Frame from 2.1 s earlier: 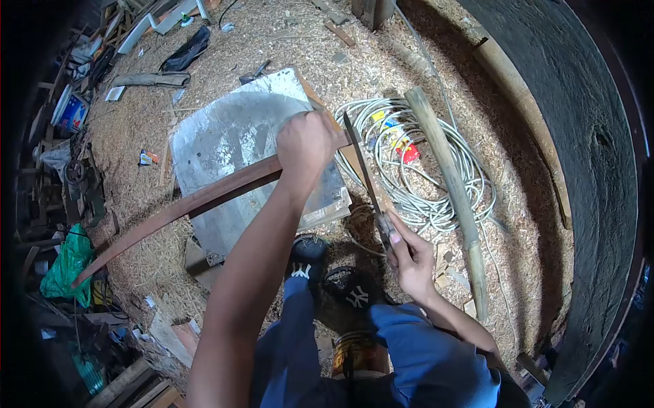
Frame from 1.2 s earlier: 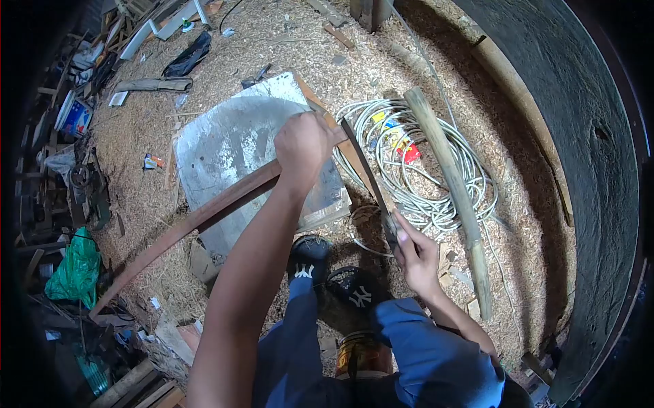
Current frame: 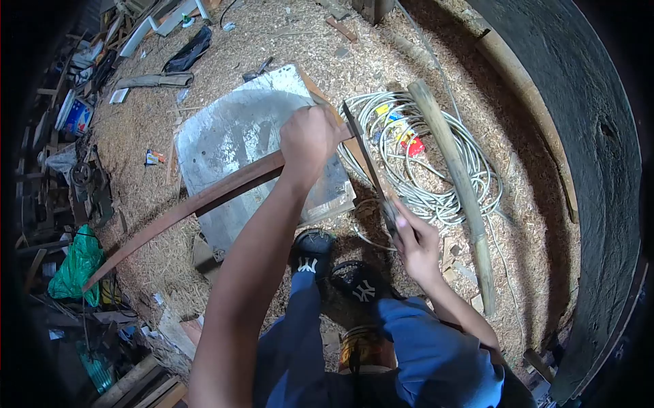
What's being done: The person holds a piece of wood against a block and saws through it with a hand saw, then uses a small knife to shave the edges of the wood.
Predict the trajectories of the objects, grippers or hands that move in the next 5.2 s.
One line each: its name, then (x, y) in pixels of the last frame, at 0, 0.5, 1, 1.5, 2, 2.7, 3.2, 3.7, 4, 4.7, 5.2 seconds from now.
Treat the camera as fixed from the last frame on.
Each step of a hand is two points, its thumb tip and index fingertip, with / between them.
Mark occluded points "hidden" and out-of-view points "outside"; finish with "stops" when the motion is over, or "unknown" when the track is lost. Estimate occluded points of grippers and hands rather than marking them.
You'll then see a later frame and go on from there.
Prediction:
long reddish wooden strip: (207, 196) (207, 197) (207, 194) (212, 200) (207, 197) (210, 199) (209, 198) (210, 198) (211, 200) (211, 200) (225, 198)
narrow-bladed hand saw: (374, 178) (378, 183) (379, 191) (379, 182) (382, 186) (367, 154) (369, 159) (367, 156) (383, 187) (374, 177) (365, 151)
left hand: (329, 108)/(323, 120) (330, 108)/(324, 120) (328, 108)/(320, 121) (329, 106)/(322, 120) (326, 107)/(319, 121) (326, 105)/(320, 118) (328, 105)/(320, 119) (327, 105)/(321, 116) (324, 105)/(317, 118) (329, 104)/(320, 118) (337, 139)/(338, 131)
right hand: (397, 215)/(392, 196) (402, 218)/(396, 198) (403, 232)/(397, 213) (404, 221)/(398, 201) (403, 225)/(397, 207) (388, 183)/(383, 166) (390, 193)/(385, 176) (388, 189)/(382, 173) (404, 225)/(398, 207) (398, 212)/(393, 193) (391, 185)/(383, 169)

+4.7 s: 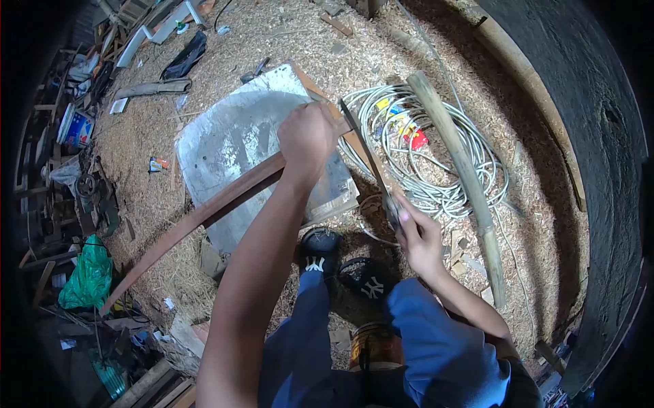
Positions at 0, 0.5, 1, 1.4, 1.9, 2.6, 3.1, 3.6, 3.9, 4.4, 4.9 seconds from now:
long reddish wooden strip: (214, 205) (227, 203) (221, 208) (220, 208) (219, 208) (219, 209) (220, 211) (218, 205) (219, 200) stops
narrow-bladed hand saw: (376, 173) (366, 148) (372, 153) (390, 182) (389, 182) (371, 154) (370, 153) (375, 170) stops
left hand: (326, 102)/(319, 117) (337, 137)/(337, 128) (341, 134)/(339, 128) stops
right hand: (402, 207)/(396, 189) (393, 181)/(385, 165) (391, 209)/(395, 179) (419, 234)/(417, 212) (415, 236)/(410, 216) (399, 201)/(399, 181) (397, 199)/(397, 179) (399, 215)/(398, 193) (403, 230)/(402, 204) (404, 226)/(404, 199) (401, 225)/(401, 199)

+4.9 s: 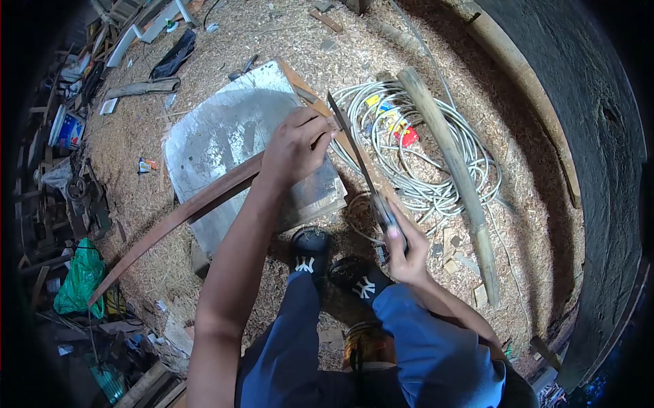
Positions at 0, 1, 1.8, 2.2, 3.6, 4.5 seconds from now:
narrow-bladed hand saw: (364, 171) (363, 168) (361, 167) (367, 178) (370, 183) (360, 156)
right hand: (391, 225)/(390, 198) (391, 223)/(389, 198) (386, 218)/(385, 196) (395, 231)/(393, 208) (398, 236)/(396, 213) (386, 207)/(386, 183)

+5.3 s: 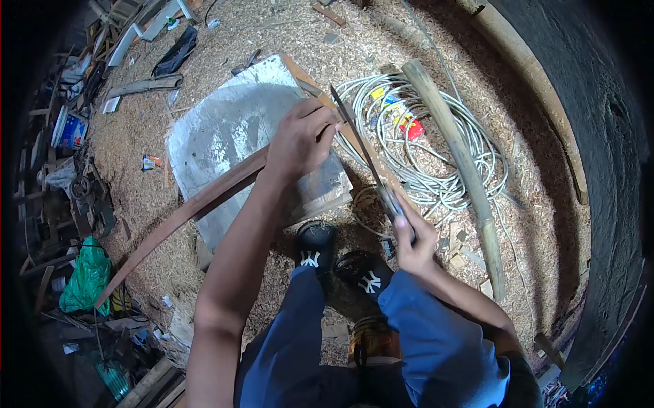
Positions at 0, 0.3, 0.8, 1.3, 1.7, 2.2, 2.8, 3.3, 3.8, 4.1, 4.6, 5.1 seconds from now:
narrow-bladed hand saw: (370, 163) (372, 165) (370, 163) (371, 165) (358, 136) (358, 134) (363, 147) (361, 143) (362, 146) (367, 178) (420, 144) (419, 186)
left hand: (337, 124)/(333, 120) (337, 124)/(332, 119) (337, 122)/(336, 119) (338, 123)/(333, 120) (338, 123)/(333, 120) (339, 125)/(337, 119) (336, 124)/(337, 118) (337, 125)/(335, 120) (337, 124)/(335, 118) (335, 123)/(332, 117) (335, 118)/(326, 109) (329, 119)/(314, 109)
right hand: (398, 216)/(396, 193) (398, 219)/(397, 193) (398, 216)/(398, 192) (395, 217)/(396, 192) (384, 181)/(385, 157) (381, 177)/(387, 149) (388, 197)/(390, 172) (386, 194)/(388, 169) (390, 197)/(392, 172) (394, 230)/(394, 204) (472, 207)/(463, 178) (435, 211)/(433, 198)

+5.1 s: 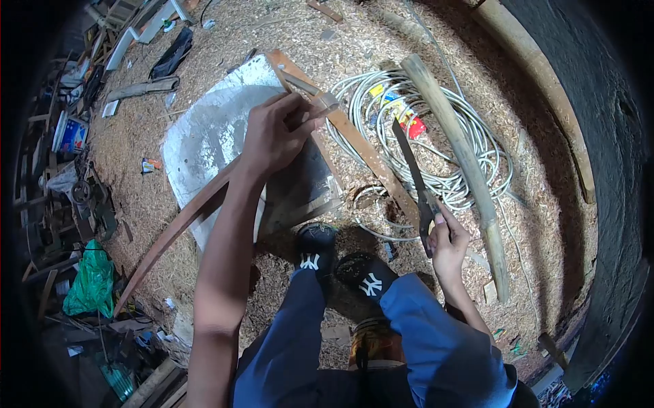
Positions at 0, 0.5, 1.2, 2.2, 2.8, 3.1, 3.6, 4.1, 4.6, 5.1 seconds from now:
long reddish wooden strip: (206, 194) (203, 191) (213, 195) (207, 203) (205, 203) (203, 205) (202, 205) (202, 206) (206, 208) (197, 200)
narrow-bladed hand saw: (420, 187) (418, 181) (418, 179) (381, 170) (378, 174) (364, 150) (362, 146) (361, 146) (362, 149) (364, 156)
left hand: (323, 120)/(306, 110) (318, 110)/(302, 106) (327, 126)/(321, 114) (330, 122)/(325, 119) (330, 124)/(328, 117) (331, 125)/(327, 118) (332, 122)/(326, 118) (334, 123)/(330, 118) (332, 119)/(328, 116) (334, 126)/(330, 121)
right hand: (437, 214)/(435, 199) (436, 210)/(434, 196) (439, 210)/(435, 196) (411, 228)/(413, 202) (409, 236)/(408, 209) (397, 206)/(397, 177) (392, 196)/(393, 168) (387, 198)/(390, 169) (390, 202)/(391, 176) (393, 209)/(394, 181)

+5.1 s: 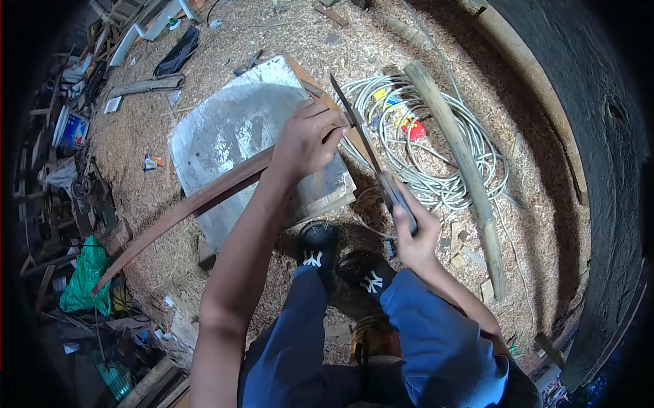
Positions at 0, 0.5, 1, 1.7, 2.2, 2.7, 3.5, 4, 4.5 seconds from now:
narrow-bladed hand saw: (371, 155) (370, 156) (367, 148) (371, 158) (381, 161) (368, 144) (378, 170) stops
left hand: (344, 126)/(340, 122) (345, 126)/(340, 123) (344, 127)/(339, 122) (345, 126)/(340, 122) (337, 112)/(333, 109) (342, 119)/(337, 115) (342, 122)/(337, 118) stops
right hand: (397, 205)/(399, 179) (394, 206)/(395, 183) (391, 199)/(393, 175) (395, 210)/(397, 187) (408, 212)/(408, 187) (391, 192)/(393, 169) (402, 222)/(401, 199) stops

